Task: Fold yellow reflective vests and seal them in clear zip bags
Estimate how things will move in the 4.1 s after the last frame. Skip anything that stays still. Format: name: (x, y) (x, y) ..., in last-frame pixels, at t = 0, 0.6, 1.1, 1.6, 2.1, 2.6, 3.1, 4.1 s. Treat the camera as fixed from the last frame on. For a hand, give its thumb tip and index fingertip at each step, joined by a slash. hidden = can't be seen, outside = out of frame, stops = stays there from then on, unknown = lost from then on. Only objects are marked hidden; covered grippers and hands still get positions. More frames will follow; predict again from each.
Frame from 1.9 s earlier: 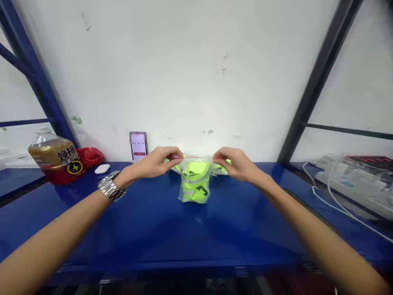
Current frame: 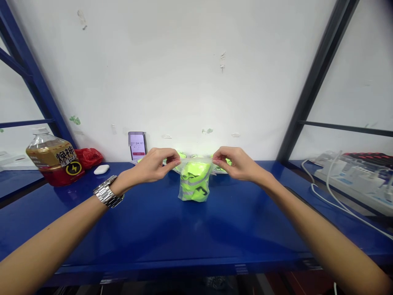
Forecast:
left hand: (180, 162)/(178, 165) (182, 164)/(183, 165) (183, 164)/(186, 164) (185, 166)/(182, 168) (185, 166)/(186, 167) (185, 165)/(185, 168) (184, 165)/(181, 171) (189, 166)/(187, 172)
right hand: (216, 162)/(215, 164) (215, 163)/(214, 165) (214, 163)/(213, 166) (213, 164)/(211, 166) (212, 163)/(211, 166) (217, 162)/(214, 166) (216, 165)/(214, 169) (208, 166)/(210, 171)

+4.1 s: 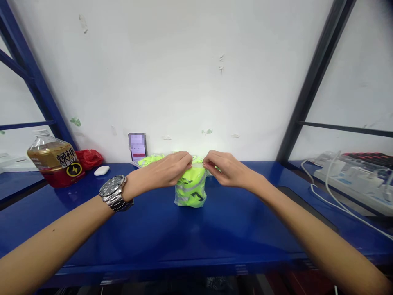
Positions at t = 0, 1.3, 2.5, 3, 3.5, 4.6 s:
clear zip bag packed with a folded yellow vest: (191, 185) (190, 185) (238, 153) (243, 165) stops
yellow reflective strap vest with black buckle: (220, 166) (220, 166) (220, 166) (214, 164) (181, 158) (180, 178)
clear zip bag with red seal line: (220, 168) (220, 168) (220, 168) (214, 167) (174, 164) (178, 184)
left hand: (189, 167)/(187, 172) (191, 169)/(183, 171) (188, 186)/(185, 186) (185, 192)/(181, 193) (185, 191)/(179, 196) (190, 193)/(187, 201)
right hand: (208, 167)/(209, 172) (208, 163)/(206, 168) (242, 161)/(243, 148) (220, 175)/(215, 162) (211, 168)/(201, 158) (194, 193)/(191, 192)

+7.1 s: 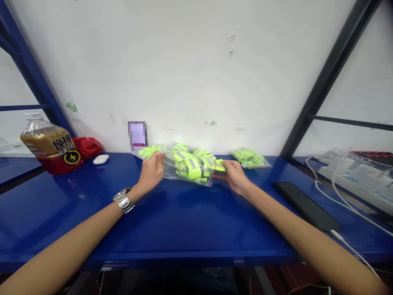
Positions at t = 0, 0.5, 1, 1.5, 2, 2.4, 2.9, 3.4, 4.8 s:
yellow reflective strap vest with black buckle: (194, 166) (181, 177) (176, 176) (181, 176) (195, 159) (205, 162) (202, 164) stops
clear zip bag with red seal line: (187, 167) (150, 127) (175, 142) (171, 140) stops
left hand: (162, 153)/(162, 164) (127, 135)/(132, 138) (162, 133)/(157, 133) (149, 209)/(163, 187) (168, 188)/(179, 181) (197, 195)/(203, 177) (182, 180)/(186, 174) (185, 171)/(189, 171) (185, 171)/(180, 180)
right hand: (219, 162)/(220, 166) (227, 164)/(231, 167) (227, 157)/(227, 157) (216, 181)/(207, 172) (244, 139)/(243, 139) (218, 139)/(215, 132) (191, 189)/(186, 175) (195, 183)/(190, 172) (198, 188)/(193, 167)

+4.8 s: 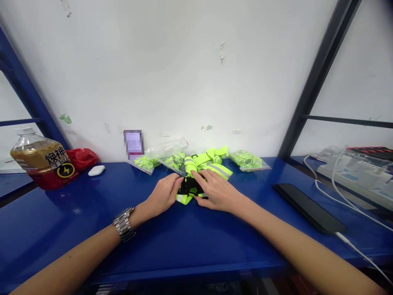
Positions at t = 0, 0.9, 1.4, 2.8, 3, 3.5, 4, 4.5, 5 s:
yellow reflective strap vest with black buckle: (201, 171) (200, 172) (203, 173) (210, 167) (211, 172) (214, 172) (205, 174) (207, 175) (209, 175)
left hand: (182, 180)/(178, 189) (179, 179)/(175, 188) (185, 183)/(182, 192) (192, 153)/(193, 153) (189, 156)/(191, 156) (196, 173)/(195, 167) (188, 182)/(189, 181) (192, 199)/(202, 189) (206, 199)/(205, 191)
right hand: (197, 196)/(190, 174) (204, 192)/(198, 171) (200, 198)/(193, 174) (199, 190)/(202, 201) (193, 194)/(186, 196) (213, 168)/(215, 163) (212, 187)/(206, 188) (214, 186)/(207, 185) (211, 187)/(208, 191)

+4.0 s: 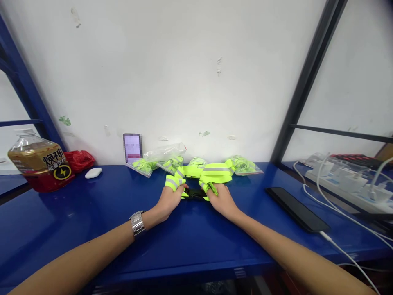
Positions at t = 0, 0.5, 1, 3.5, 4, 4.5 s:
left hand: (187, 185)/(187, 183) (189, 201)/(199, 192) (203, 201)/(202, 194) (195, 202)/(194, 203) (193, 204)/(192, 206) (205, 206)/(212, 190)

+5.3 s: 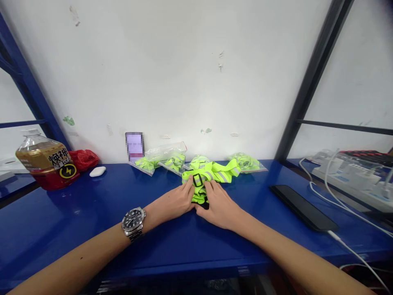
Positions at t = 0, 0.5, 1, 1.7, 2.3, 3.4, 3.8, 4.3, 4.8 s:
yellow reflective strap vest with black buckle: (203, 182) (204, 184) (207, 191) (206, 189) (206, 188) (198, 197) (201, 197) (204, 195) (200, 200)
left hand: (196, 204)/(198, 192) (195, 209)/(200, 196) (193, 192)/(194, 194) (191, 191)/(192, 195) (192, 205)/(194, 191) (185, 190)/(179, 201) (196, 214)/(202, 191) (204, 211)/(203, 202) (204, 202)/(195, 206)
right hand: (198, 205)/(200, 189) (204, 204)/(203, 203) (201, 196)/(207, 206) (201, 211)/(198, 200) (204, 197)/(200, 194) (192, 216)/(198, 203) (202, 207)/(202, 197) (209, 209)/(203, 193) (205, 209)/(202, 202)

